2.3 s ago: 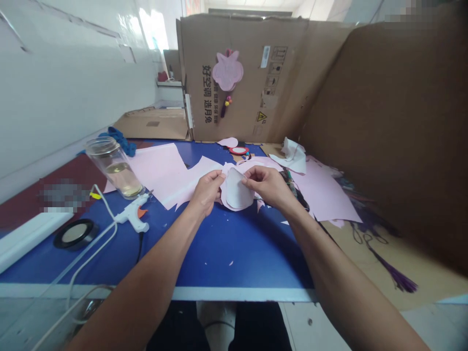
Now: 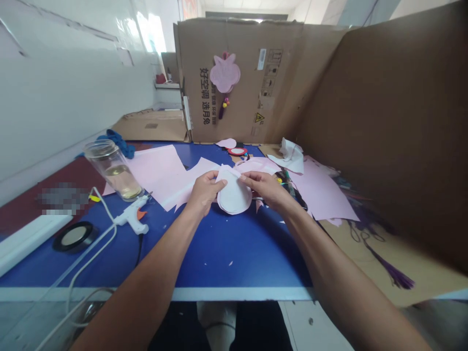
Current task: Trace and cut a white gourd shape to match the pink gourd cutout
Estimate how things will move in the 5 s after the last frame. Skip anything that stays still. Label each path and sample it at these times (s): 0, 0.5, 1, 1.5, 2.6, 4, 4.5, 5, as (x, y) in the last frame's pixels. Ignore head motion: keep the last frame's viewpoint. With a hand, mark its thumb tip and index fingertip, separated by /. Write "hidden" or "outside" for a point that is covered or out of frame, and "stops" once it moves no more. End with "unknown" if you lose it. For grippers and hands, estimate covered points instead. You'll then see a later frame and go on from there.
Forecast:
white gourd-shaped cutout: (234, 193) (234, 195) (233, 191) (232, 190) (233, 190) (222, 184) stops
solid pink gourd cutout: (234, 194) (234, 196) (233, 192) (231, 190) (233, 191) (222, 185) stops
left hand: (229, 182)/(227, 178) (229, 182)/(228, 178) (230, 182)/(227, 178) (226, 181)/(225, 177) (229, 181)/(230, 179) (219, 176)/(218, 175) stops
right hand: (238, 179)/(237, 181) (235, 188)/(239, 188) (235, 188)/(236, 185) (236, 189)/(236, 184) (237, 181)/(237, 179) unknown

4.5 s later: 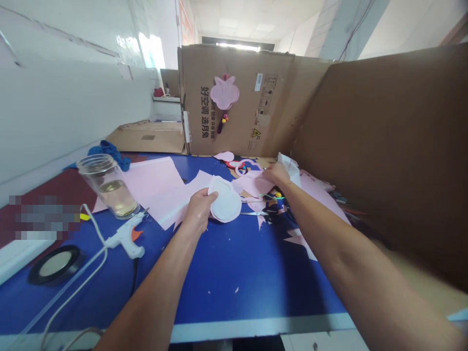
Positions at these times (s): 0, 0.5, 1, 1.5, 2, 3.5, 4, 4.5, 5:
white gourd-shaped cutout: (225, 201) (225, 201) (232, 206) (238, 214) (238, 213) (237, 216) (236, 219) stops
solid pink gourd cutout: (224, 202) (224, 202) (231, 207) (237, 215) (238, 214) (237, 217) (236, 220) stops
pink gourd outline frame: hidden (271, 159) (255, 218) (238, 211) (239, 211) (238, 213) (237, 216) stops
left hand: (221, 192)/(220, 192) (220, 193)/(219, 192) (229, 197)/(228, 196) (239, 205)/(236, 200) (235, 192)/(234, 201) (233, 194)/(230, 197) stops

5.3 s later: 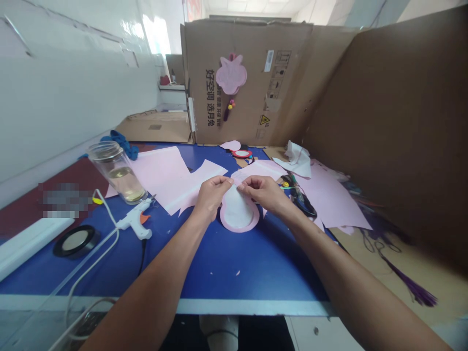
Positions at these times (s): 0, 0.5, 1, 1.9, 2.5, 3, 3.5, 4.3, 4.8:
white gourd-shaped cutout: (238, 209) (238, 209) (236, 205) (245, 197) (244, 197) (238, 197) (233, 188) (230, 185) (229, 184)
solid pink gourd cutout: (238, 210) (238, 210) (236, 206) (245, 198) (244, 198) (238, 198) (232, 188) (229, 185) (228, 184)
pink gourd outline frame: (240, 206) (239, 206) (237, 202) (246, 194) (245, 194) (239, 194) (233, 186) (230, 183) (229, 181)
left hand: (235, 180)/(232, 185) (235, 181)/(233, 184) (230, 178)/(227, 182) (237, 182)/(235, 188) (237, 185)/(236, 188) (232, 181)/(233, 185) (224, 175)/(224, 178) (220, 171)/(220, 174) (219, 172)/(220, 175)
right hand: (237, 187)/(244, 192) (238, 186)/(244, 192) (235, 191)/(241, 194) (245, 183)/(252, 185) (245, 184)/(252, 186) (244, 179)/(250, 186) (243, 187)/(246, 185) (244, 186)/(251, 185) (246, 184)/(252, 185)

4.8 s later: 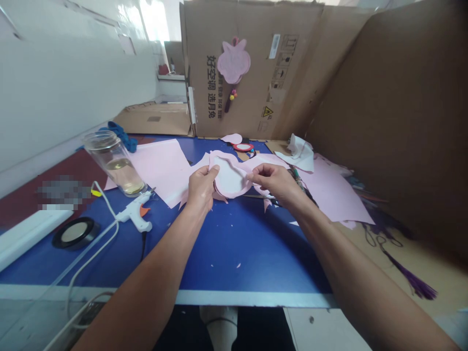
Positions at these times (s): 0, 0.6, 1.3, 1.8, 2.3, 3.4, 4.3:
white gourd-shaped cutout: (230, 177) (231, 177) (233, 178) (240, 187) (242, 185) (240, 185) (227, 182)
solid pink gourd cutout: (229, 177) (230, 177) (232, 178) (240, 187) (241, 185) (239, 186) (227, 181)
pink gourd outline frame: (230, 175) (231, 174) (234, 175) (241, 184) (243, 181) (242, 181) (247, 178)
left hand: (220, 164)/(221, 168) (223, 163)/(223, 166) (226, 164)/(226, 167) (235, 170)/(234, 175) (236, 174)/(235, 178) (225, 171)/(230, 172) (222, 172)/(221, 173)
right hand: (247, 177)/(254, 179) (246, 178)/(250, 178) (244, 179)/(250, 176) (242, 181)/(247, 171) (246, 177)/(252, 172) (252, 171)/(254, 175) (255, 169)/(259, 171)

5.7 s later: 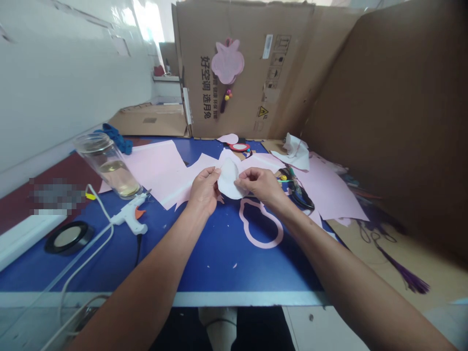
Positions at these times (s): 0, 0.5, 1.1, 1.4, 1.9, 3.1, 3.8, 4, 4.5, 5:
white gourd-shaped cutout: (230, 178) (240, 174) (231, 169) (223, 168) (228, 167) (244, 173) (229, 171) (233, 180) (240, 183) (240, 183)
solid pink gourd cutout: (228, 175) (224, 177) (226, 181) (223, 182) (224, 181) (222, 182) (222, 183) (228, 185) (234, 186) (236, 186)
left hand: (222, 168)/(219, 171) (216, 170)/(212, 171) (224, 172)/(220, 171) (218, 172)/(213, 168) (215, 167)/(211, 162) (217, 173)/(214, 172) (227, 177)/(222, 169) (227, 177)/(222, 168) (233, 177)/(231, 169) (233, 171)/(234, 170)
right hand: (236, 182)/(240, 181) (249, 171)/(247, 170) (234, 180)/(229, 179) (236, 179)/(231, 173) (243, 171)/(244, 162) (255, 163)/(259, 168) (228, 189)/(226, 191) (242, 173)/(240, 169) (246, 168)/(248, 172) (245, 169)/(246, 173)

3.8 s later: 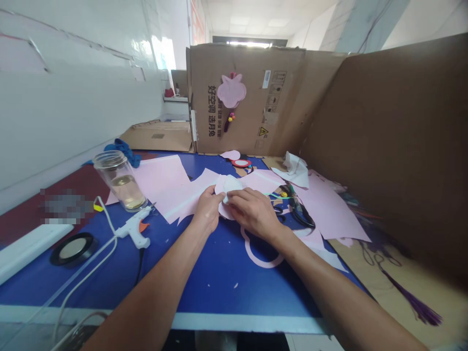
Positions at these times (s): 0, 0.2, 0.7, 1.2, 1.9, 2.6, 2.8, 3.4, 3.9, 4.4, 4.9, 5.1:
white gourd-shaped cutout: (233, 187) (237, 196) (243, 199) (243, 199) (245, 203) (246, 203) (246, 204) (242, 202) (236, 196) (237, 198) (243, 204) (243, 204)
solid pink gourd cutout: (225, 199) (231, 201) (237, 202) (239, 202) (243, 205) (244, 205) (244, 206) (241, 203) (236, 197) (236, 198) (241, 205) (242, 205)
left hand: (230, 193)/(225, 185) (230, 193)/(226, 184) (236, 194)/(234, 185) (236, 188)/(237, 187) (239, 189)/(240, 190) (243, 191)/(245, 188) (246, 196)/(246, 189) (238, 192)/(240, 186) (231, 186)/(230, 181) (234, 188)/(234, 184) (243, 193)/(244, 187) (244, 193)/(245, 188)
right hand: (231, 205)/(229, 207) (245, 189)/(243, 186) (248, 185)/(251, 189) (247, 186)/(249, 190) (247, 189)/(249, 192) (247, 189)/(250, 192) (247, 189)/(249, 193) (249, 185)/(249, 188) (242, 194)/(243, 189) (245, 190)/(246, 183) (244, 189)/(249, 192) (244, 189)/(249, 192)

